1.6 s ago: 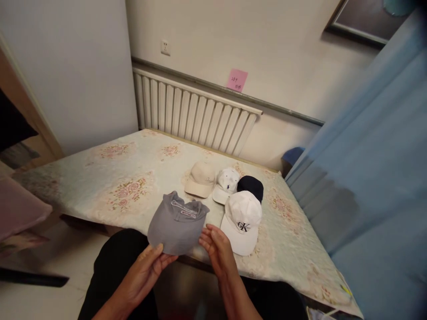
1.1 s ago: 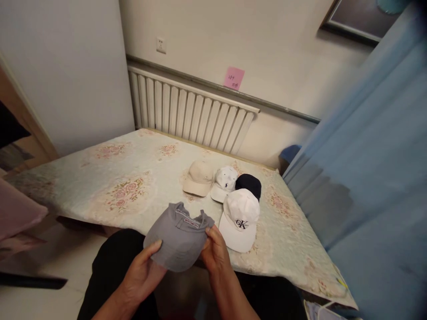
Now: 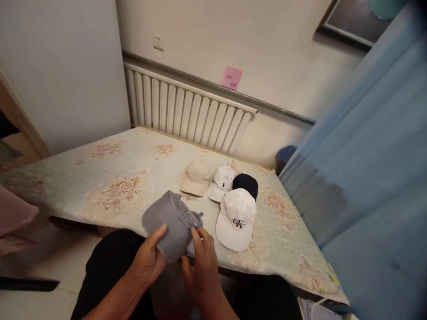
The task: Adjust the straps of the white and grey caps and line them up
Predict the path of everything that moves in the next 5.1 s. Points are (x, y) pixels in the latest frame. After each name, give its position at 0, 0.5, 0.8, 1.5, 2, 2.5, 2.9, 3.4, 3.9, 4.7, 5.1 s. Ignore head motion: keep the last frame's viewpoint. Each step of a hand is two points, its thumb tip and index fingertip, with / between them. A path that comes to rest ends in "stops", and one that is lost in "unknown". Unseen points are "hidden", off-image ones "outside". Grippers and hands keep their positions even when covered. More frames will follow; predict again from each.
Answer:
grey baseball cap: (171, 226) (181, 219) (193, 221) (191, 225) (187, 227) (188, 227) (188, 227) (183, 234) (170, 228) (178, 217) (180, 220)
left hand: (168, 224)/(173, 214) (187, 232)/(191, 214) (199, 230)/(193, 205) (170, 220)/(168, 216) (166, 223)/(163, 220) (189, 257)/(197, 246) (188, 258)/(194, 254) (188, 227)/(187, 231) (169, 213)/(168, 211) (170, 205)/(175, 198) (184, 216)/(190, 211)
right hand: (190, 258)/(192, 229) (191, 255)/(200, 228) (209, 239)/(206, 232) (218, 236)/(213, 241) (210, 235)/(208, 235) (212, 234)/(209, 234) (213, 234)/(211, 233) (207, 240)/(204, 244) (198, 255)/(192, 258) (203, 250)/(201, 235) (203, 256)/(199, 234)

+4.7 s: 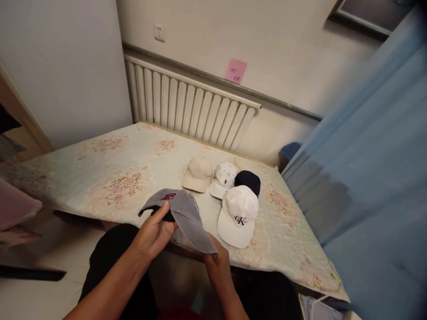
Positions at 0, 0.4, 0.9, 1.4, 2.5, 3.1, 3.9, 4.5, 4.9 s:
grey baseball cap: (180, 213) (182, 217) (188, 225) (183, 221) (184, 214) (186, 216) (188, 237) (194, 231) (194, 218)
left hand: (171, 202)/(177, 195) (186, 213)/(192, 208) (182, 218)/(187, 221) (184, 209)/(186, 209) (194, 207)/(193, 205) (194, 208)/(195, 204) (180, 241)/(179, 238) (174, 222)/(173, 224) (181, 200)/(177, 202)
right hand: (205, 247)/(203, 231) (205, 252)/(201, 231) (213, 247)/(207, 228) (199, 257)/(193, 239) (202, 255)/(197, 229) (204, 246)/(208, 225) (215, 230)/(209, 215) (219, 217)/(212, 210) (217, 201)/(214, 196)

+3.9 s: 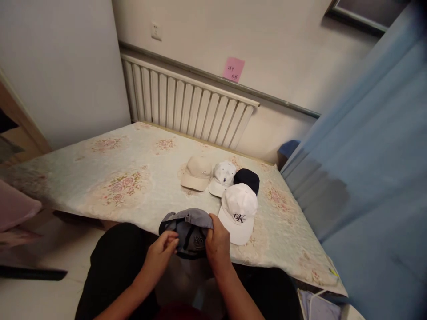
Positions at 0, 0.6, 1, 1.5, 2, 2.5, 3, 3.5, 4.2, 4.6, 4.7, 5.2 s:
grey baseball cap: (187, 235) (193, 229) (193, 216) (187, 212) (187, 212) (191, 212) (194, 211) (190, 202) (189, 201) (189, 202) (190, 203) (191, 206)
left hand: (179, 238)/(178, 235) (173, 220)/(172, 223) (179, 199)/(176, 201) (175, 190)/(177, 190) (176, 189)/(175, 191) (176, 196)/(174, 198) (181, 216)/(176, 214) (171, 201)/(168, 204) (174, 198)/(171, 201) (175, 201)/(175, 200) (176, 203)/(176, 201) (182, 205)/(181, 204)
right hand: (213, 227)/(208, 213) (217, 214)/(211, 207) (216, 199)/(212, 194) (207, 194)/(205, 193) (205, 197)/(203, 190) (211, 187)/(210, 190) (214, 185)/(212, 185) (211, 183)/(212, 183) (182, 194)/(179, 190) (180, 194)/(176, 197) (180, 192)/(179, 197) (188, 185)/(188, 186)

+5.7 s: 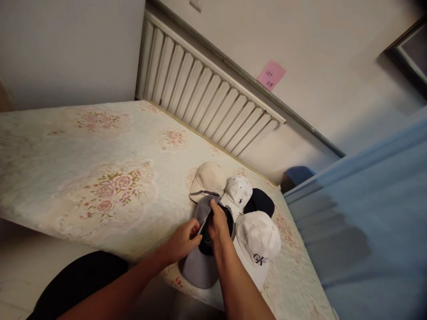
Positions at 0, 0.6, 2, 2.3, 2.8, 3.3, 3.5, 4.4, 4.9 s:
grey baseball cap: (207, 238) (206, 237) (206, 238) (206, 238) (205, 237) (206, 242) (208, 246) (206, 247) (205, 244)
left hand: (198, 236)/(197, 234) (189, 229)/(187, 229) (189, 229)/(187, 229) (189, 230)/(188, 229) (188, 229)/(185, 229) (185, 236)/(181, 239) (185, 243)/(181, 246) (184, 246)/(180, 248) (187, 235)/(181, 237)
right hand: (213, 200)/(207, 205) (200, 224)/(194, 226) (202, 228)/(201, 218) (198, 226)/(193, 214) (203, 231)/(197, 218) (200, 255)/(199, 234) (196, 270)/(192, 247) (193, 267)/(189, 248) (192, 270)/(189, 248)

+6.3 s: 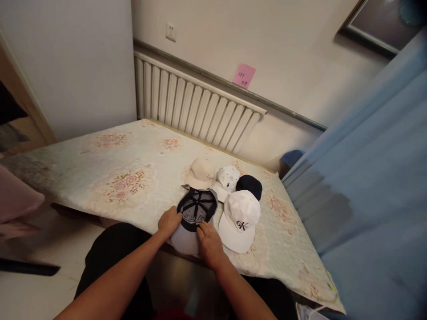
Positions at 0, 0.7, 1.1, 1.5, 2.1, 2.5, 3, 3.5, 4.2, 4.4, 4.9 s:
left hand: (179, 212)/(177, 212) (180, 212)/(177, 212) (179, 213)/(177, 213) (179, 213)/(177, 215) (179, 215)/(175, 218) (192, 228)/(195, 227) (201, 239)/(207, 232) (196, 236)/(202, 236) (192, 228)/(193, 231) (197, 232)/(199, 233) (207, 253)/(206, 235)
right hand: (201, 236)/(196, 227) (206, 231)/(202, 222) (211, 217)/(210, 218) (210, 221)/(207, 225) (207, 226)/(204, 231) (207, 226)/(205, 232) (209, 224)/(210, 234) stops

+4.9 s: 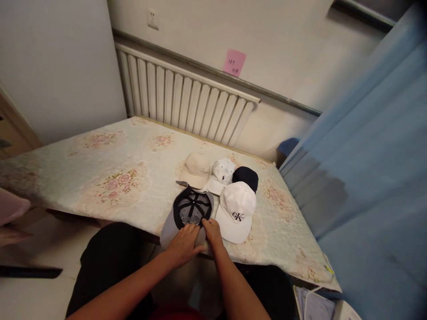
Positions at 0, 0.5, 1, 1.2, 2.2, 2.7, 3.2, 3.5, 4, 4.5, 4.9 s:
left hand: (203, 246)/(202, 229) (177, 212)/(175, 204) (177, 211)/(174, 212) (177, 210)/(174, 211) (186, 190)/(185, 189) (187, 186)/(188, 188) (187, 191)/(190, 189) (192, 187)/(191, 189) (188, 185)/(193, 183) (193, 195)/(196, 196) (193, 202)/(194, 201)

